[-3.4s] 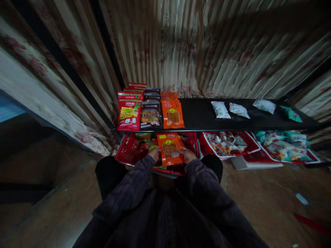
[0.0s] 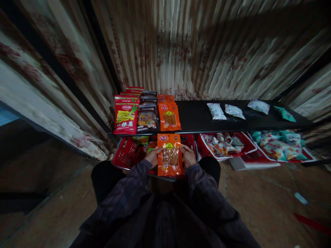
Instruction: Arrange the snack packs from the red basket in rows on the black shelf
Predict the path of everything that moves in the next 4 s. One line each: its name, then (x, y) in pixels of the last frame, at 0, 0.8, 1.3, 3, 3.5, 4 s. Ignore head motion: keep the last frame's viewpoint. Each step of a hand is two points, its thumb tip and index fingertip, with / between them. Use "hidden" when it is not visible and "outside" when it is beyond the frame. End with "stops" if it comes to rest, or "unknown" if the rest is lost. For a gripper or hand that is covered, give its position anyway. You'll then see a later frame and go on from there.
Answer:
orange snack pack: (170, 155) (170, 145) (170, 139) (169, 117) stops
left hand: (164, 149)/(163, 146) (163, 145)/(164, 139) (163, 141)/(165, 131) (164, 125)/(163, 119) stops
right hand: (179, 147)/(180, 145) (179, 141)/(179, 140) (179, 146)/(178, 140) (176, 122)/(176, 119) stops

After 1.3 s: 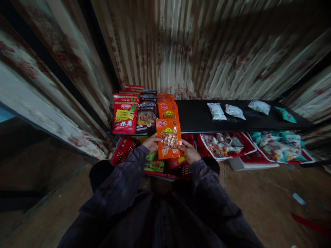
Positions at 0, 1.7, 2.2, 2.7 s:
orange snack pack: (169, 139) (169, 117) stops
left hand: (162, 141)/(164, 131) (164, 124)/(163, 118) stops
right hand: (178, 147)/(177, 141) (176, 122)/(175, 119) stops

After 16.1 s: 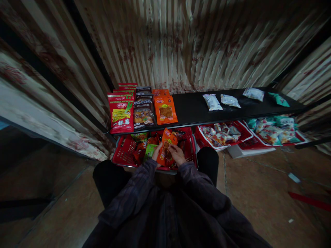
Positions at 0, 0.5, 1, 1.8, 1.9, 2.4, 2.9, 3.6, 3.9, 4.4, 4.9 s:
orange snack pack: (167, 147) (167, 149) (169, 150) (168, 148) (168, 148) (170, 144) (168, 138) (171, 134) (170, 133) (170, 128) (170, 124)
left hand: (163, 142)/(168, 143) (161, 143)/(167, 145) (165, 148)/(168, 146) (164, 146)/(167, 143) (163, 145)/(166, 143) (163, 142)/(164, 137) (162, 137)/(163, 131) (165, 145)/(166, 131) (165, 143)/(166, 130) (165, 139)/(166, 125) (165, 129)/(166, 120)
right hand: (168, 147)/(168, 146) (174, 151)/(177, 148) (175, 153)/(175, 151) (176, 151)/(177, 148) (176, 151)/(177, 148) (178, 147)/(178, 142) (177, 148)/(177, 140) (179, 146)/(178, 138) (179, 142)/(178, 136) (179, 134)/(179, 130) (178, 127)/(177, 125)

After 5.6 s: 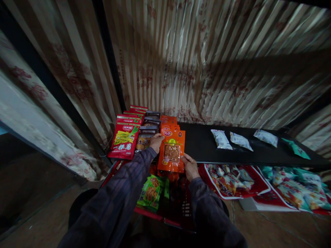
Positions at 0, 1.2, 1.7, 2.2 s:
orange snack pack: (172, 152) (172, 140) stops
left hand: (167, 136)/(164, 135) (164, 141)/(164, 135) (164, 143)/(166, 136) (167, 148)/(169, 141)
right hand: (180, 156)/(180, 153) (179, 144)/(179, 142) (179, 143)/(177, 141) unknown

